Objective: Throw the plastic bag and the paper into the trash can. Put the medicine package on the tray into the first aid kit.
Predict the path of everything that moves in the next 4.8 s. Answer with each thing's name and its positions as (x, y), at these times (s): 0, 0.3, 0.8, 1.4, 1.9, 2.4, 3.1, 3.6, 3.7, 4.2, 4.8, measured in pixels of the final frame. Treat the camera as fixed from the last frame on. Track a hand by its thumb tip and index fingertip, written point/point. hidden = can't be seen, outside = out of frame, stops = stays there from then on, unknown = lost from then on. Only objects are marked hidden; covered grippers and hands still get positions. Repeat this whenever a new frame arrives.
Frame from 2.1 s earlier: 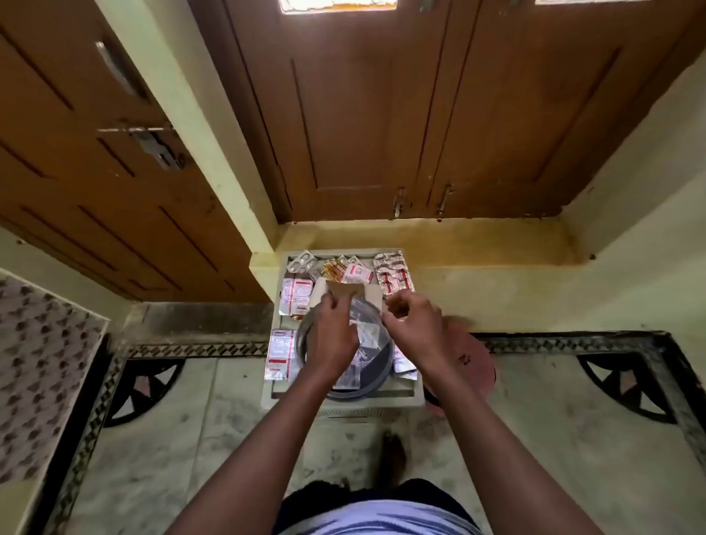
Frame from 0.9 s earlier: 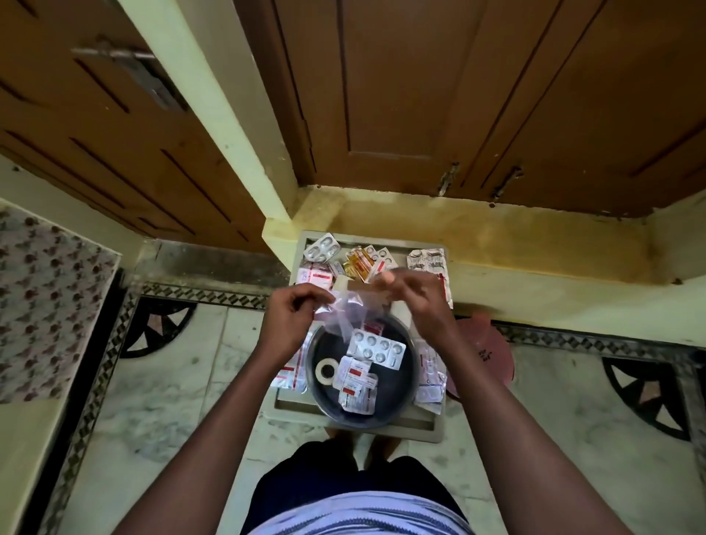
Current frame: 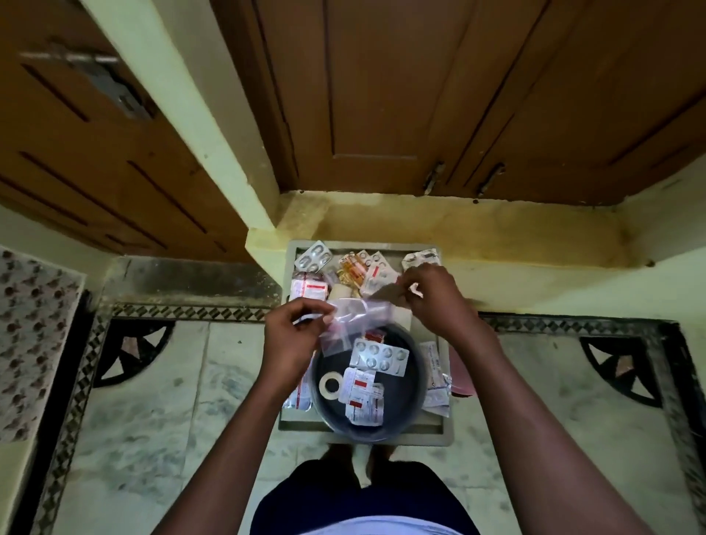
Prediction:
clear plastic bag: (353, 322) (401, 314) (529, 344) (521, 385) (492, 389) (470, 366) hidden hidden hidden hidden hidden
brown paper piece: (388, 293) (456, 294) (568, 322) (558, 369) (525, 377) (488, 365) (474, 344) hidden hidden hidden hidden
left hand: (327, 320)/(331, 314) (380, 314)/(385, 309) (506, 344)/(513, 338) (506, 393)/(509, 382) (478, 396)/(484, 386) (465, 369)/(467, 362) (463, 353)/(468, 351) (534, 337)/(534, 332) (555, 338)/(555, 333) (574, 379)/(574, 370) (385, 379)/(387, 368)
right hand: (409, 297)/(400, 292) (479, 307)/(474, 302) (579, 328)/(585, 328) (566, 378)/(568, 375) (530, 382)/(532, 379) (493, 373)/(493, 372) (491, 359)/(486, 358) (554, 345)/(555, 339) (574, 341)/(579, 337) (607, 365)/(611, 359) (449, 368)/(450, 364)

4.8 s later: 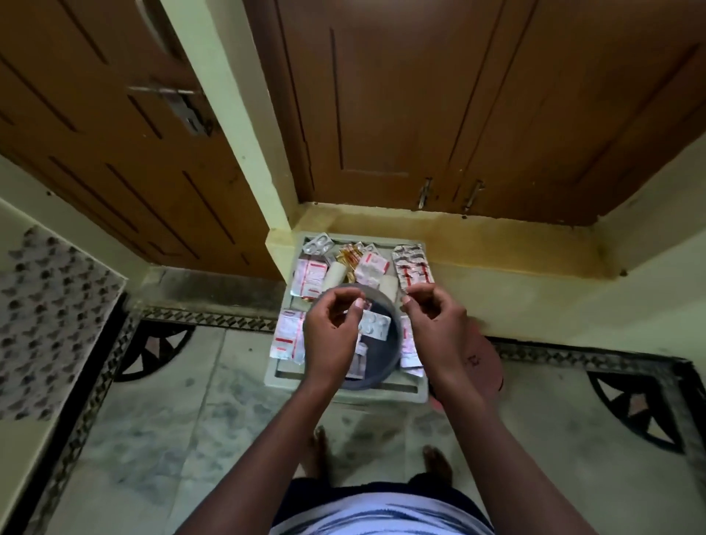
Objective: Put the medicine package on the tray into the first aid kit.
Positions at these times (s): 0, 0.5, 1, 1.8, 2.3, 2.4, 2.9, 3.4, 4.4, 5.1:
silver medicine strips with red stripe: (288, 335) (287, 331) (285, 330) (270, 312) (335, 321) (336, 321) (342, 320) (329, 316) stops
cream bandage roll: (334, 276) (334, 276) (332, 276) (334, 258) (367, 306) (367, 314) (370, 327) (365, 335) (361, 311) (361, 311)
white medicine strip with red label: (309, 278) (309, 278) (309, 278) (309, 278) (309, 278) (309, 278) (309, 278) (311, 273) (325, 279) (343, 323)
white gauze roll: (388, 287) (388, 287) (388, 287) (388, 287) (388, 287) (388, 287) (388, 287) (388, 287) (389, 267) (356, 340)
left hand: (356, 301)/(359, 293) (294, 331)/(278, 322) (289, 334)/(276, 326) (266, 314)/(263, 312) (326, 314)/(327, 308) (326, 318)/(331, 305) (339, 336)/(341, 328) (317, 279)/(295, 274) (316, 278)/(310, 276) (329, 340)/(335, 324)
right hand: (409, 299)/(408, 293) (343, 308)/(341, 303) (330, 267)/(343, 259) (325, 259)/(347, 247) (358, 313)/(377, 296) (360, 319)/(380, 303) (365, 346)/(386, 334) (374, 307)/(385, 304) (382, 271)/(391, 275) (353, 343)/(363, 323)

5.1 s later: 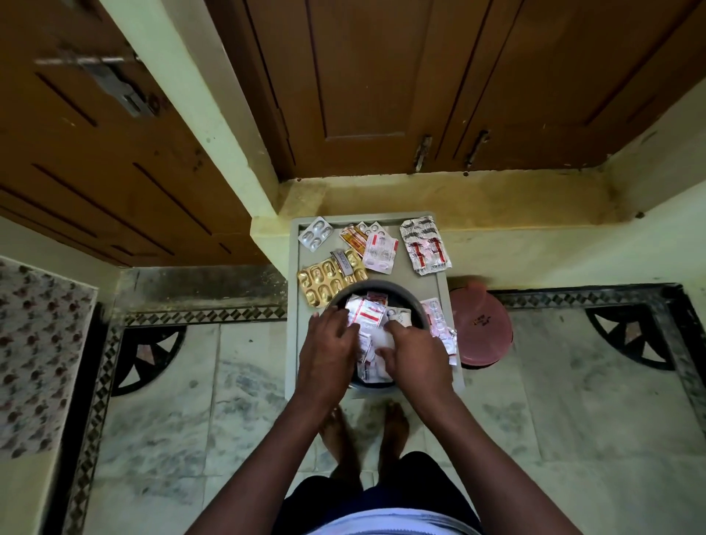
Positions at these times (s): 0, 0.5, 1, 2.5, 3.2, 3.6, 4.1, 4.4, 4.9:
white gauze roll: (383, 340) (382, 349) (389, 362) stops
large foil strip with two red stripes: (426, 245) (426, 245) (422, 240) (408, 257) (402, 255) (420, 257) (368, 329) stops
gold blister pack: (330, 278) (330, 278) (332, 269) (319, 273) (337, 249) (337, 249) (337, 249) (329, 273) (324, 276)
small narrow foil strip: (343, 263) (343, 263) (343, 263) (343, 263) (332, 247) (362, 271) hidden hidden hidden
left hand: (352, 344)/(355, 325) (356, 345)/(351, 327) (324, 286)/(301, 286) (307, 290)/(293, 282) (343, 263)/(328, 246) (361, 275)/(360, 266) (327, 293)/(330, 284) (323, 295)/(299, 280) (321, 306)/(312, 302)
right hand: (380, 344)/(386, 319) (380, 362)/(393, 343) (421, 265)/(443, 256) (424, 275)/(423, 268) (417, 270)/(415, 262) (436, 268)/(438, 257) (386, 347)/(401, 338) (377, 336)/(387, 327) (383, 297)/(383, 291)

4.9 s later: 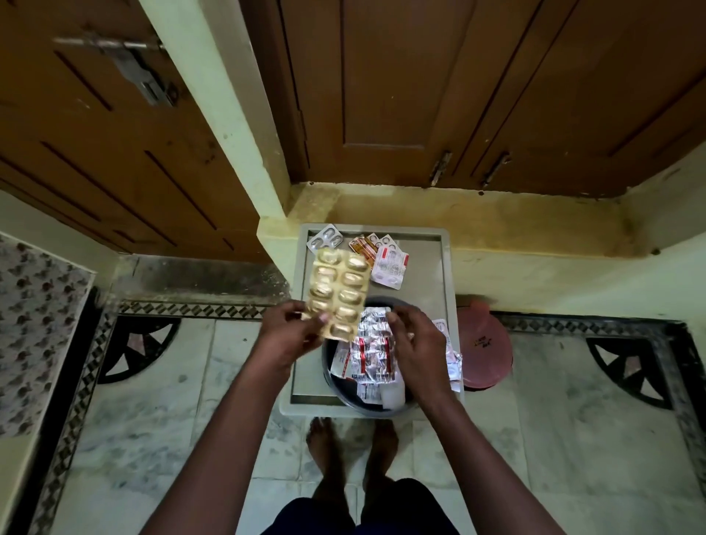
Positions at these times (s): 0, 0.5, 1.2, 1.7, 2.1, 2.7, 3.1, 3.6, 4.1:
large foil strip with two red stripes: (373, 345) (369, 310) (369, 310) (369, 310) (369, 310) hidden hidden hidden hidden
gold blister pack: (338, 293) (383, 357) (379, 359) (380, 357) (374, 356) (361, 377) stops
pinkish silver medicine strips: (450, 355) (450, 355) (450, 354) (465, 350) (475, 328) (374, 338) (368, 338) (365, 330) (393, 329)
left hand: (326, 319)/(316, 313) (376, 373)/(354, 373) (364, 369)/(360, 320) (364, 367)/(359, 316) (365, 370)/(360, 317) (359, 385)/(348, 329) (365, 386)/(353, 329) (364, 365)/(361, 337) (367, 365)/(363, 333)
right hand: (391, 316)/(391, 309) (402, 334)/(402, 320) (445, 355)/(466, 349) (448, 363)/(456, 352) (457, 340)/(465, 328) (397, 339)/(400, 338) (390, 333)/(388, 323) (383, 340)/(381, 326) (381, 278)/(407, 254)

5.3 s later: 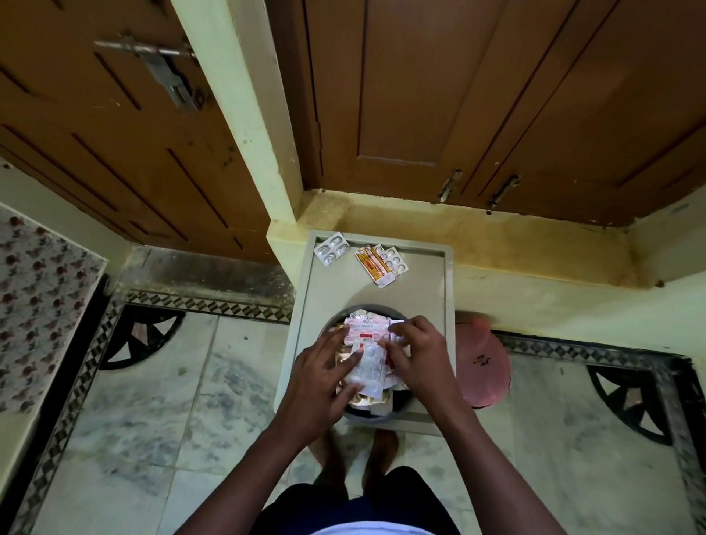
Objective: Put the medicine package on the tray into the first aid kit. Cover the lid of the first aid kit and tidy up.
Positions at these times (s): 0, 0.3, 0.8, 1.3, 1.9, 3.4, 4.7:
pink and white medicine strips: (368, 351) (366, 334) stops
small silver blister pack: (332, 248) (332, 248) (334, 244) (334, 257) (355, 373) (340, 364) (340, 364)
orange and silver medicine strips: (381, 265) (378, 261) (373, 258) (377, 249) (384, 370) stops
round first aid kit lid: hidden hidden hidden hidden hidden (416, 344) (429, 311)
round clear first aid container: (371, 363) (371, 363) (371, 363) (371, 363) (371, 363) (369, 362) (356, 341)
left hand: (360, 381)/(361, 349) (337, 285)/(334, 268) (336, 264)/(325, 244) (334, 271)/(332, 266) (342, 363)/(342, 358) (315, 346)/(317, 357) (303, 334)/(308, 348)
right hand: (386, 343)/(390, 333) (386, 271)/(401, 257) (374, 272)/(395, 260) (382, 269)/(390, 256) (396, 381)/(387, 359) (425, 357)/(422, 346) (463, 325)/(465, 307)

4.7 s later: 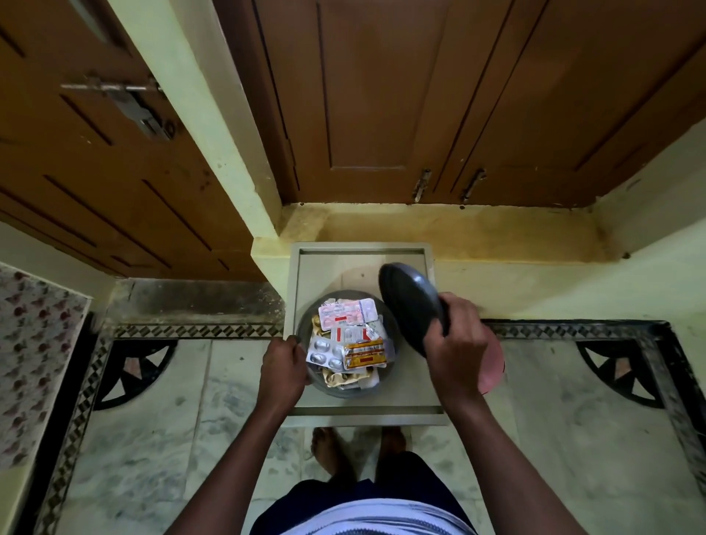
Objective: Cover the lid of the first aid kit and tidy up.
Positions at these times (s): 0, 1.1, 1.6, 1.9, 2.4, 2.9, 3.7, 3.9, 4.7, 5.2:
round first aid kit lid: (413, 306) (385, 356) (360, 327) (356, 339) stops
left hand: (296, 344)/(302, 357) (359, 312)/(359, 306) (319, 315)/(317, 305) (312, 323)/(317, 335) (307, 326)/(310, 338) (302, 325)/(310, 330) (303, 325)/(304, 329) (302, 299)/(301, 317) (309, 303)/(304, 321) (332, 364)/(320, 346)
right hand: (445, 316)/(445, 298) (409, 311)/(411, 302) (403, 318)/(409, 312) (396, 335)/(403, 343) (387, 339)/(396, 340) (385, 339)/(397, 333) (394, 320)/(400, 337) (388, 294)/(400, 313) (376, 309)/(394, 328) (374, 370)/(393, 338)

